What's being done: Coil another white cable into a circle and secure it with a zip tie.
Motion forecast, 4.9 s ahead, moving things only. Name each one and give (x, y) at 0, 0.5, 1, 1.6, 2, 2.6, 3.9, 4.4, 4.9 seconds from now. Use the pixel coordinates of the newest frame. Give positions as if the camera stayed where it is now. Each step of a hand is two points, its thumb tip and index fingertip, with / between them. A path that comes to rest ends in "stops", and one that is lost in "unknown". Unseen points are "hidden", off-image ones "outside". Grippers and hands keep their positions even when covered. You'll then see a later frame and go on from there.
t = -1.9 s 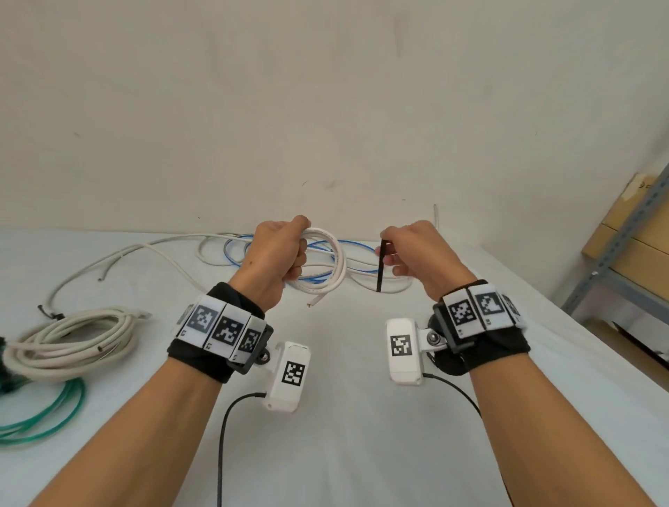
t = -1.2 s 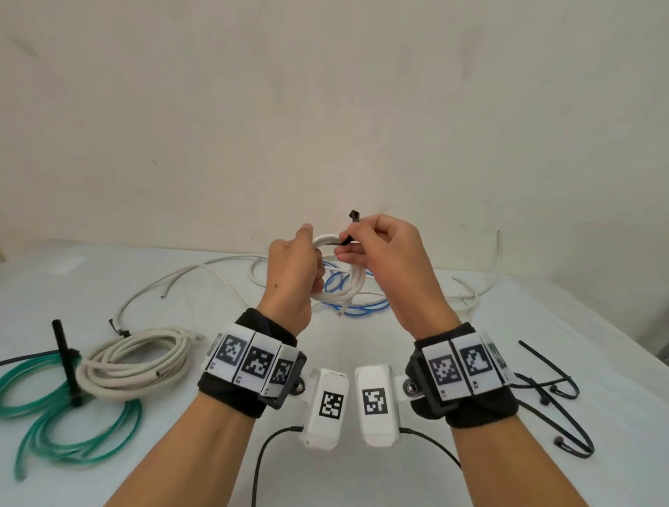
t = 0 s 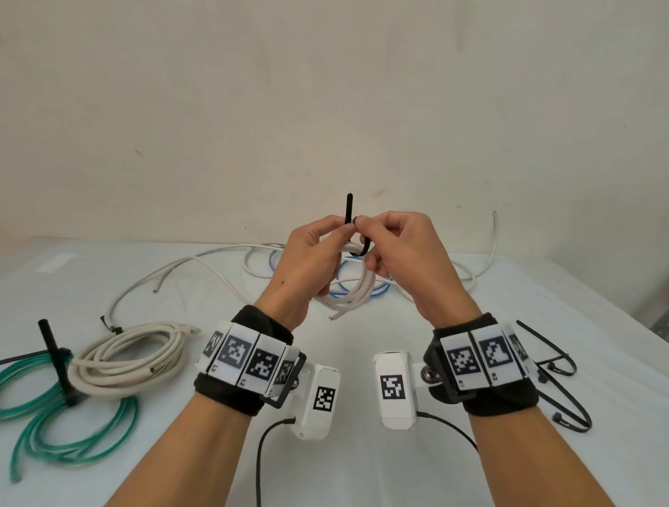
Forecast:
black zip tie: (358, 238) (361, 245) (362, 245) (365, 252) (364, 251) (363, 258) (352, 261) (361, 237) (367, 237)
left hand: (351, 223)/(363, 235) (347, 228)/(369, 227) (349, 243)/(370, 247) (348, 245)/(374, 247) (348, 241)/(372, 241) (349, 240)/(366, 247) (355, 245)/(357, 250) (357, 248)/(356, 245) (360, 249)/(364, 245)
right hand: (359, 215)/(357, 239) (369, 213)/(364, 230) (370, 211)/(369, 230) (374, 222)/(372, 227) (374, 221)/(369, 228) (367, 231)/(365, 241) (366, 227)/(364, 231) (366, 232)/(361, 236) (373, 229)/(371, 235)

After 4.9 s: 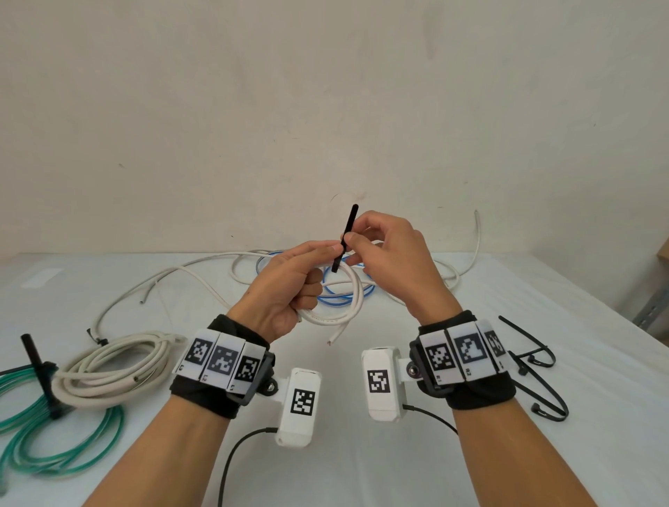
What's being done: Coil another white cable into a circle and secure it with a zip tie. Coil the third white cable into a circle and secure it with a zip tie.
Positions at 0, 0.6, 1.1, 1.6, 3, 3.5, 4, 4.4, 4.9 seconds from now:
white cable: (337, 294) (335, 301) (324, 295) (302, 284) (178, 354) (142, 460) (170, 457) stops
black zip tie: (344, 240) (342, 248) (332, 244) (313, 232) (236, 311) (217, 417) (217, 424) stops
white cable: (200, 277) (200, 277) (200, 277) (200, 277) (200, 277) (200, 277) (200, 277) (285, 294) (319, 264)
left hand: (338, 252)/(342, 248) (340, 269)/(347, 262) (329, 268)/(338, 257) (312, 251)/(316, 244) (183, 323)/(197, 312) (182, 386)/(191, 379) (213, 306)/(234, 277) (234, 261)/(240, 259) (306, 276)/(317, 262)
right hand: (349, 232)/(348, 238) (347, 237)/(346, 242) (339, 238)/(341, 244) (324, 225)/(323, 227) (287, 298)/(298, 324) (283, 320)/(294, 342) (297, 317)/(306, 325) (304, 308)/(311, 310) (370, 180)/(345, 205)

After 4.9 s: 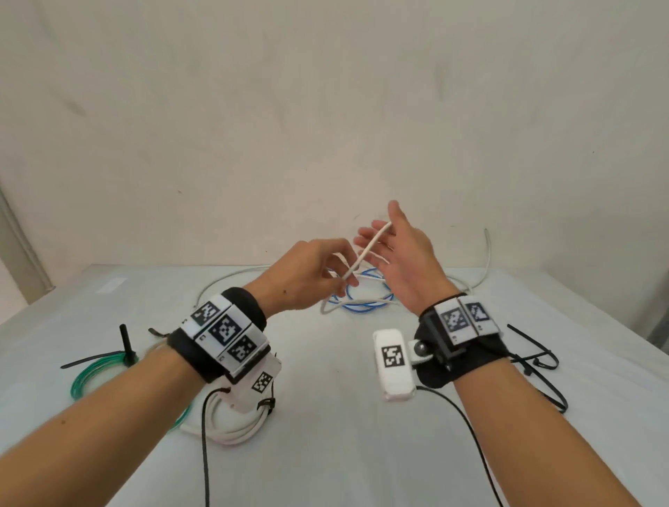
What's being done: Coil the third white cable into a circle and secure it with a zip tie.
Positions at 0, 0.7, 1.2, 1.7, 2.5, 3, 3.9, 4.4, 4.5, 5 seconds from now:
white cable: (350, 272) (347, 292) (361, 262) (328, 262) (309, 251) (321, 235) (324, 238) (325, 239) (324, 239) (316, 238)
left hand: (339, 282)/(349, 270) (318, 239)/(327, 239) (338, 242)/(355, 242) (324, 224)/(337, 234) (292, 226)/(308, 224) (298, 223)/(313, 216) (304, 231)/(321, 228) (297, 228)/(321, 229) (295, 228)/(320, 227) (289, 231)/(306, 225)
right hand: (391, 205)/(370, 224) (373, 257)/(358, 271) (357, 234)/(363, 243) (357, 228)/(346, 235) (346, 247)/(335, 259) (339, 240)/(332, 259) (344, 232)/(342, 251) (356, 235)/(340, 238) (353, 235)/(344, 242) (346, 233)/(338, 257)

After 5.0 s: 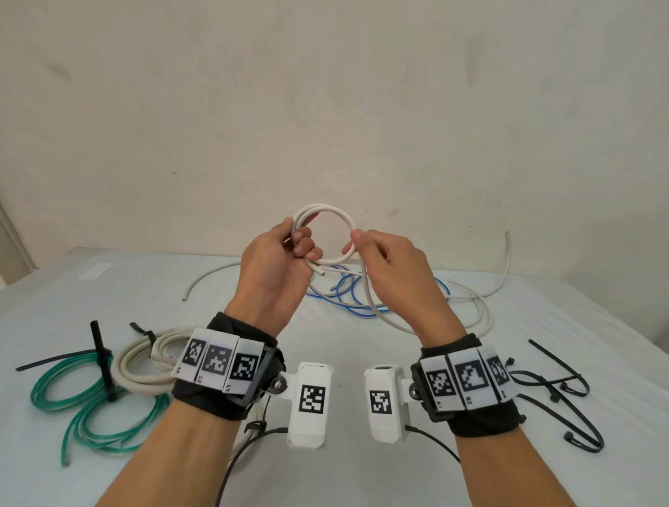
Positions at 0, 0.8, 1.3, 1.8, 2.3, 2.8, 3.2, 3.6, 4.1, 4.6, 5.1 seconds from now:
white cable: (324, 235) (347, 253) (351, 251) (362, 242) (375, 224) (363, 270) (358, 269) (357, 262) (353, 254) (342, 259) (347, 247)
left hand: (292, 223)/(312, 218) (326, 227)/(334, 235) (326, 225)/(323, 234) (327, 228)/(359, 247) (343, 267)/(358, 280) (337, 255)/(354, 258) (336, 240)/(359, 259) (340, 231)/(357, 258) (347, 209)/(347, 253) (322, 201)/(324, 250) (322, 194)/(314, 240)
right hand: (358, 230)/(347, 257) (373, 222)/(348, 246) (374, 225)/(362, 245) (388, 209)/(391, 239) (407, 199)/(408, 229) (385, 236)/(387, 260) (373, 235)/(377, 261) (365, 218)/(368, 249) (354, 222)/(352, 196) (347, 243)/(351, 243) (363, 215)/(363, 238)

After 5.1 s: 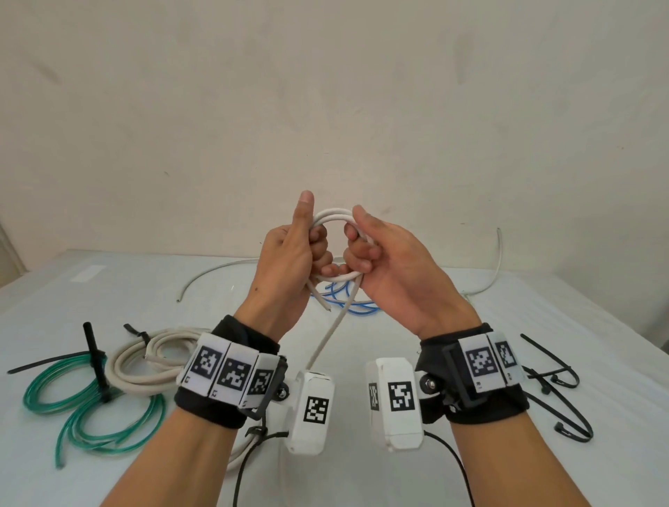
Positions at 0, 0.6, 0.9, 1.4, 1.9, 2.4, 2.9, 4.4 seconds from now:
white cable: (338, 245) (383, 211) (391, 203) (352, 249) (344, 268) (341, 268) (327, 287) (333, 257)
left hand: (312, 192)/(305, 238) (359, 242)/(357, 282) (337, 246)/(360, 279) (318, 225)/(333, 243) (324, 237)/(344, 257) (333, 221)/(331, 260) (331, 236)/(316, 270) (318, 203)/(304, 245)
right hand: (353, 212)/(353, 235) (413, 190)/(419, 212) (425, 185)/(419, 205) (370, 218)/(375, 242) (350, 235)/(357, 261) (345, 233)/(348, 249) (340, 273)/(322, 231) (357, 218)/(349, 240)

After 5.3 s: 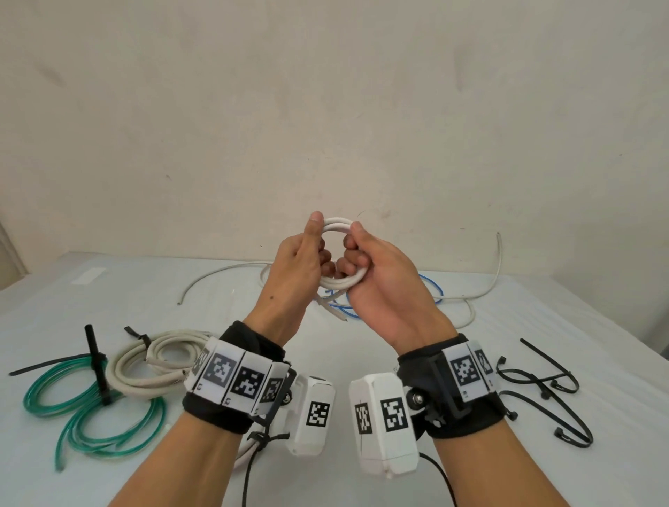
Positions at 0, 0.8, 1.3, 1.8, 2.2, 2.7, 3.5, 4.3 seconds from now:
white cable: (338, 254) (360, 228) (352, 236) (326, 248) (332, 290) (328, 293) (327, 300) (342, 293)
left hand: (320, 212)/(324, 254) (317, 216)/(382, 267) (317, 249)/(349, 258) (297, 248)/(313, 253) (314, 254)/(319, 270) (319, 237)/(325, 271) (311, 207)/(325, 243) (325, 248)/(335, 276)
right hand: (356, 226)/(352, 243) (393, 211)/(388, 231) (378, 223)/(373, 242) (348, 245)/(335, 262) (344, 263)/(333, 234) (328, 249)/(318, 247) (323, 251)/(343, 263) (349, 248)/(366, 261)

